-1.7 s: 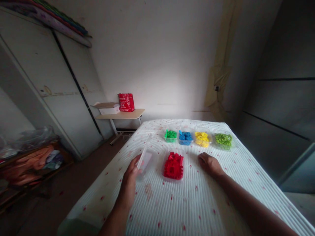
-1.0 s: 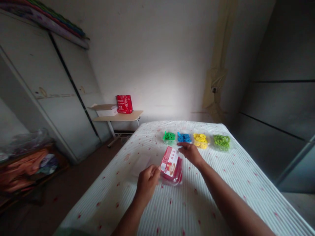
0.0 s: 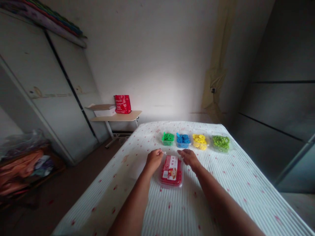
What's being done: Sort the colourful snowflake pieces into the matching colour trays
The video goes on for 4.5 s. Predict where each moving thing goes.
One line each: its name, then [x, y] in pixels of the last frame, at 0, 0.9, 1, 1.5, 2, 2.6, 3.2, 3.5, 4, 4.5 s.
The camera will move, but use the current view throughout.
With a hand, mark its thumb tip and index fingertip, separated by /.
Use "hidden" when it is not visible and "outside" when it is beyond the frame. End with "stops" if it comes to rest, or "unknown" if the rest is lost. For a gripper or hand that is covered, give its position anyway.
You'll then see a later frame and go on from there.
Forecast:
left hand: [163, 153]/[164, 152] [166, 155]/[165, 158] [166, 155]/[165, 158] [167, 155]/[166, 158] [167, 154]/[165, 159] [162, 169]/[160, 176] stops
right hand: [178, 150]/[180, 156] [178, 152]/[180, 157] [178, 152]/[181, 157] [178, 153]/[180, 157] [179, 151]/[182, 158] [181, 170]/[184, 175] [182, 171]/[184, 175] [181, 169]/[184, 176] [181, 182]/[182, 179] [181, 183]/[181, 182]

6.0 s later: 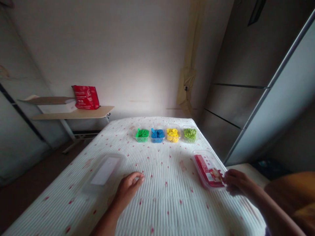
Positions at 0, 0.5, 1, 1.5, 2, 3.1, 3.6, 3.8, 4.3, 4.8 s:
clear tray of dark green snowflake pieces: [142, 135] [142, 135] [142, 135] [142, 136] [141, 160] [144, 167] stops
plain clear plastic lid: [105, 171] [105, 171] [105, 171] [105, 171] [107, 170] [144, 162] stops
left hand: [144, 178]/[144, 179] [144, 178]/[144, 180] [134, 169]/[137, 168] [113, 180]/[103, 168] [111, 175]/[105, 162] [130, 162]/[130, 169] [133, 150]/[132, 148] [136, 147]/[136, 151] stops
right hand: [222, 176]/[226, 180] [224, 173]/[228, 173] [162, 148]/[158, 141] [145, 145]/[140, 138] [146, 168]/[147, 170] [150, 149]/[153, 144] [152, 144]/[153, 148] stops

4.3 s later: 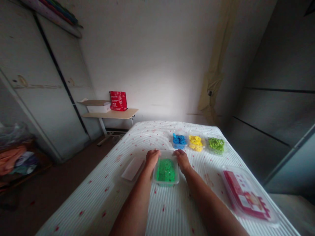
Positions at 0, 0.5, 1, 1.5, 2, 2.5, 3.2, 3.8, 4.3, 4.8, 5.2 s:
clear tray of blue snowflake pieces: [180, 141] [180, 141] [180, 141] [180, 141] [180, 141] [180, 141] [176, 140] [153, 142] stops
clear tray of yellow snowflake pieces: [196, 143] [196, 143] [196, 143] [196, 143] [196, 143] [196, 143] [194, 142] [170, 141] stops
clear tray of lime green pieces: [216, 146] [216, 146] [216, 146] [216, 146] [216, 146] [216, 146] [216, 146] [216, 146] [216, 146] [202, 142] [184, 142]
left hand: [158, 151]/[161, 156] [160, 151]/[160, 156] [158, 162]/[156, 155] [158, 163]/[160, 160] [159, 163]/[160, 166] stops
right hand: [175, 152]/[174, 154] [176, 152]/[174, 155] [173, 156]/[173, 156] [172, 156]/[173, 157] [179, 150]/[178, 152] [189, 145]/[188, 141] [184, 143]/[185, 140] [160, 143]/[161, 140] [206, 133]/[208, 133] [209, 147]/[209, 140] [191, 146]/[193, 139]

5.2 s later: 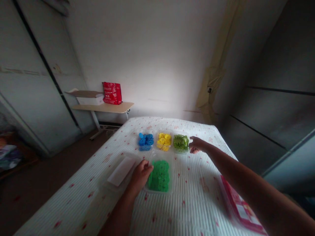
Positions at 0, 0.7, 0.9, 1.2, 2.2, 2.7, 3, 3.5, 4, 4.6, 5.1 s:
clear tray of dark green snowflake pieces: [159, 176] [179, 172] [198, 155] [220, 151] [224, 161] [228, 168] stops
clear tray of blue snowflake pieces: [146, 141] [146, 141] [146, 141] [146, 141] [146, 141] [146, 141] [146, 141] [146, 141] [148, 153] [152, 178] [151, 182]
plain clear plastic lid: [159, 172] [180, 168] [200, 152] [223, 149] [227, 159] [231, 165] stops
clear lid with red and white label: [121, 171] [121, 171] [121, 171] [121, 171] [121, 171] [121, 171] [121, 171] [121, 171] [110, 170] [112, 168] [108, 168]
left hand: [153, 166]/[150, 169] [171, 164]/[163, 170] [192, 151]/[187, 153] [215, 153]/[213, 148] unknown
right hand: [188, 147]/[190, 139] [185, 160]/[190, 161] [205, 144]/[210, 150] [226, 143]/[233, 149] [235, 165]/[230, 162] [243, 174]/[235, 169] [248, 163]/[243, 160] [162, 158]/[158, 148] unknown

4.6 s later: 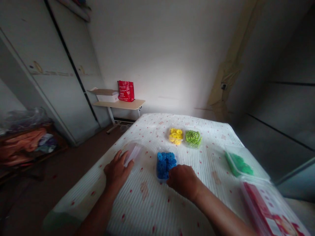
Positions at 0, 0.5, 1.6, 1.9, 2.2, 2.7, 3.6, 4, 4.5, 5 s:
clear tray of blue snowflake pieces: [166, 165] [166, 168] [170, 169] [170, 169] [170, 169] [170, 169] [169, 169] [169, 168] [171, 169] [170, 171]
clear lid with red and white label: [132, 155] [129, 153] [158, 155] [169, 162] [168, 164] stops
left hand: [130, 159]/[127, 152] [131, 160]/[126, 150] [141, 158]/[155, 156] [157, 165]/[153, 174] [156, 166]/[152, 175] [156, 151]/[155, 151] [159, 147]/[158, 154] [160, 148]/[159, 155] [162, 159]/[163, 159] [162, 161]/[161, 162]
right hand: [171, 178]/[173, 179] [171, 172]/[174, 172] [170, 147]/[171, 137] [177, 150]/[176, 144] [177, 153]/[178, 148] [176, 150]/[177, 152] [176, 149]/[176, 153] [176, 149]/[176, 153] [176, 156]/[179, 161] [176, 157]/[179, 163]

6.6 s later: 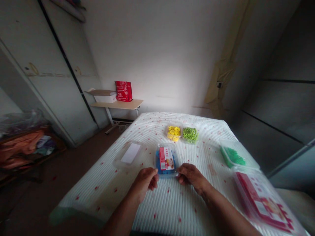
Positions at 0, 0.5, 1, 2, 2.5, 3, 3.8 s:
clear tray of blue snowflake pieces: [166, 162] [166, 162] [166, 165] [227, 127] [225, 131] [223, 134] [223, 134]
clear lid with red and white label: [166, 159] [167, 158] [167, 162] [228, 124] [226, 128] [224, 132] [224, 132]
left hand: [159, 169]/[157, 179] [159, 169]/[156, 177] [154, 162]/[154, 174] [158, 164]/[156, 175] [158, 164]/[156, 174] [158, 165]/[156, 175] [134, 162]/[127, 153]
right hand: [177, 168]/[179, 173] [178, 169]/[179, 173] [180, 172]/[181, 175] [238, 131]/[237, 133] unknown

